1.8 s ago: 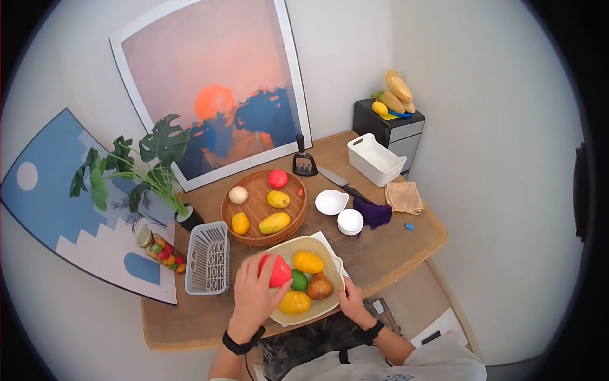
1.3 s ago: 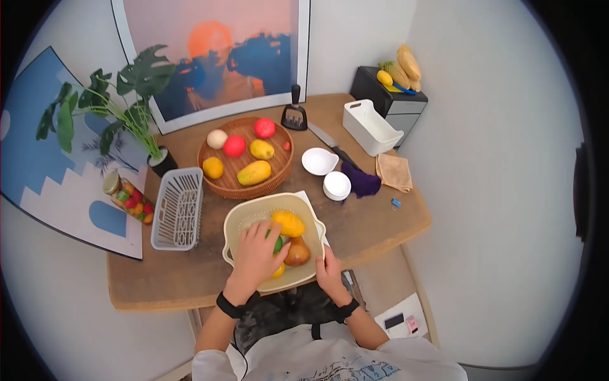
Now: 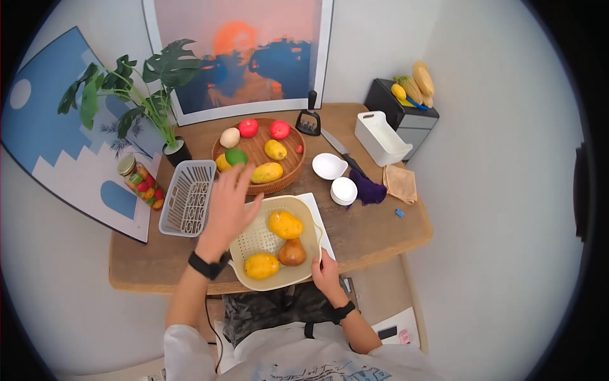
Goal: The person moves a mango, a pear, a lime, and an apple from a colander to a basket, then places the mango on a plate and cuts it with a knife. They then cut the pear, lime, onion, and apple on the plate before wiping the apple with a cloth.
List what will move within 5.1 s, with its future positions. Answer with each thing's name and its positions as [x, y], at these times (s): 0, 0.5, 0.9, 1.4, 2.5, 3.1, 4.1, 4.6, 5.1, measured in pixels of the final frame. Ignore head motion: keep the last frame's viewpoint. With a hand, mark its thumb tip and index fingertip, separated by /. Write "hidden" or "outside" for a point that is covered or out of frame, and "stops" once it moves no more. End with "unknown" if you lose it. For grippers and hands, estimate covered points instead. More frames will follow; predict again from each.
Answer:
small yellow oval fruit: [261, 266] [267, 265] [267, 268] [249, 145] stops
small yellow oval fruit: [285, 225] [285, 225] [285, 225] [285, 225] [283, 238] [260, 144] stops
brown pear: [291, 252] [291, 252] [291, 252] [291, 252] [291, 252] [291, 252] [289, 260] [258, 197] [258, 159]
left hand: [257, 198]/[252, 169] [268, 276]/[267, 259] [267, 281]/[269, 260] [268, 197]/[266, 161] [283, 254]/[278, 222] [290, 246]/[290, 224] [291, 274]/[287, 251] [266, 220]/[256, 178] [234, 228]/[223, 205]

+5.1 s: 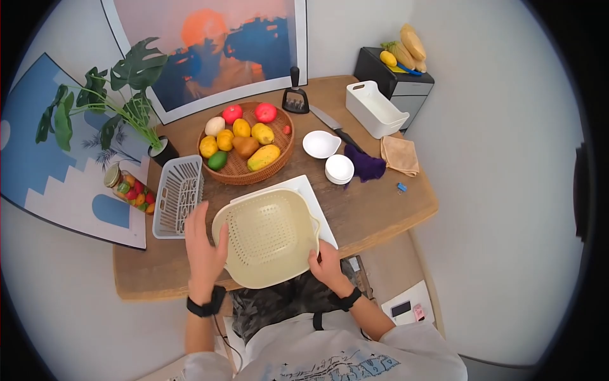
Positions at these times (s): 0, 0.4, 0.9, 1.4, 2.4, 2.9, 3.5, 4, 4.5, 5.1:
cream plastic colander: [265, 237] [263, 235] [267, 225] stops
left hand: [221, 226]/[206, 204] [230, 256]/[225, 249] [245, 257]/[245, 256] stops

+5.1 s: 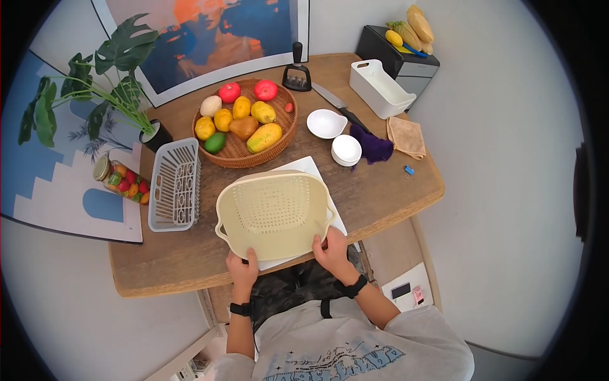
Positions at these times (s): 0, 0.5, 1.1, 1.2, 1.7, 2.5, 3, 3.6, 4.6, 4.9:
cream plastic colander: [273, 213] [313, 224] [386, 187] stops
left hand: [249, 247]/[248, 247] [261, 260]/[253, 270] [325, 290]/[308, 302] [321, 290]/[309, 304] [351, 284]/[362, 285] [355, 281]/[364, 281] [352, 279]/[362, 280] [355, 279]/[366, 281] [250, 265]/[242, 259] [223, 253]/[217, 251]
right hand: [315, 237]/[319, 236] [363, 232]/[361, 226] [421, 222]/[417, 216] [428, 226]/[426, 217] [317, 261]/[308, 249] [301, 269]/[291, 255] [298, 266]/[285, 253] [297, 266]/[284, 252] [336, 217]/[331, 214] [329, 213]/[325, 212]

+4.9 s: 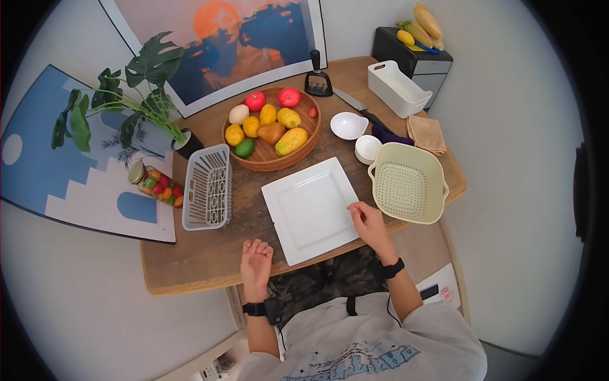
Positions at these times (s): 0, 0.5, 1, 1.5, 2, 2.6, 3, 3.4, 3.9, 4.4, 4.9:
left hand: [254, 248]/[248, 247] [256, 260]/[252, 257] [258, 258]/[254, 257] [263, 254]/[257, 252] [261, 252]/[259, 250] [263, 252]/[259, 248] [265, 253]/[260, 251] stops

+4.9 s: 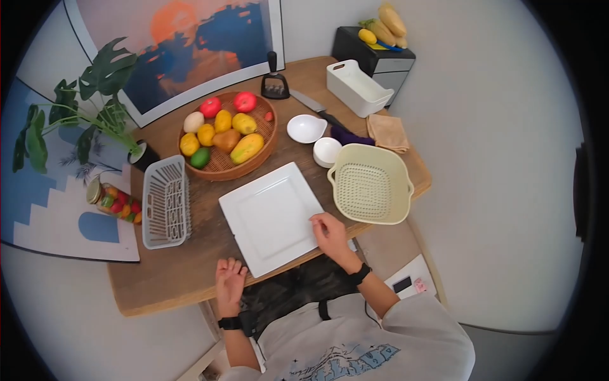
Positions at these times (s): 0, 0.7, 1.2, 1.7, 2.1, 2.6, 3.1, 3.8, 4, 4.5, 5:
large yellow-green mango: [246, 149] [241, 149] [235, 141] [257, 211] [266, 225] [272, 216] [278, 213] [278, 219] [277, 225] stops
left hand: [230, 271]/[225, 269] [224, 265]/[224, 263] [221, 264]/[224, 261] [221, 265]/[225, 264] [221, 264]/[225, 263] [223, 264]/[225, 264] [222, 264]/[225, 263] [222, 264]/[225, 262] [222, 264]/[225, 263] [222, 263]/[225, 263] [270, 249]/[253, 227]
right hand: [316, 221]/[313, 219] [233, 163]/[243, 132] [230, 156]/[247, 131] [264, 226]/[252, 196] [277, 238]/[257, 212] [278, 236]/[279, 209] [280, 229]/[289, 205] [280, 229]/[290, 206] [280, 230]/[289, 210] stops

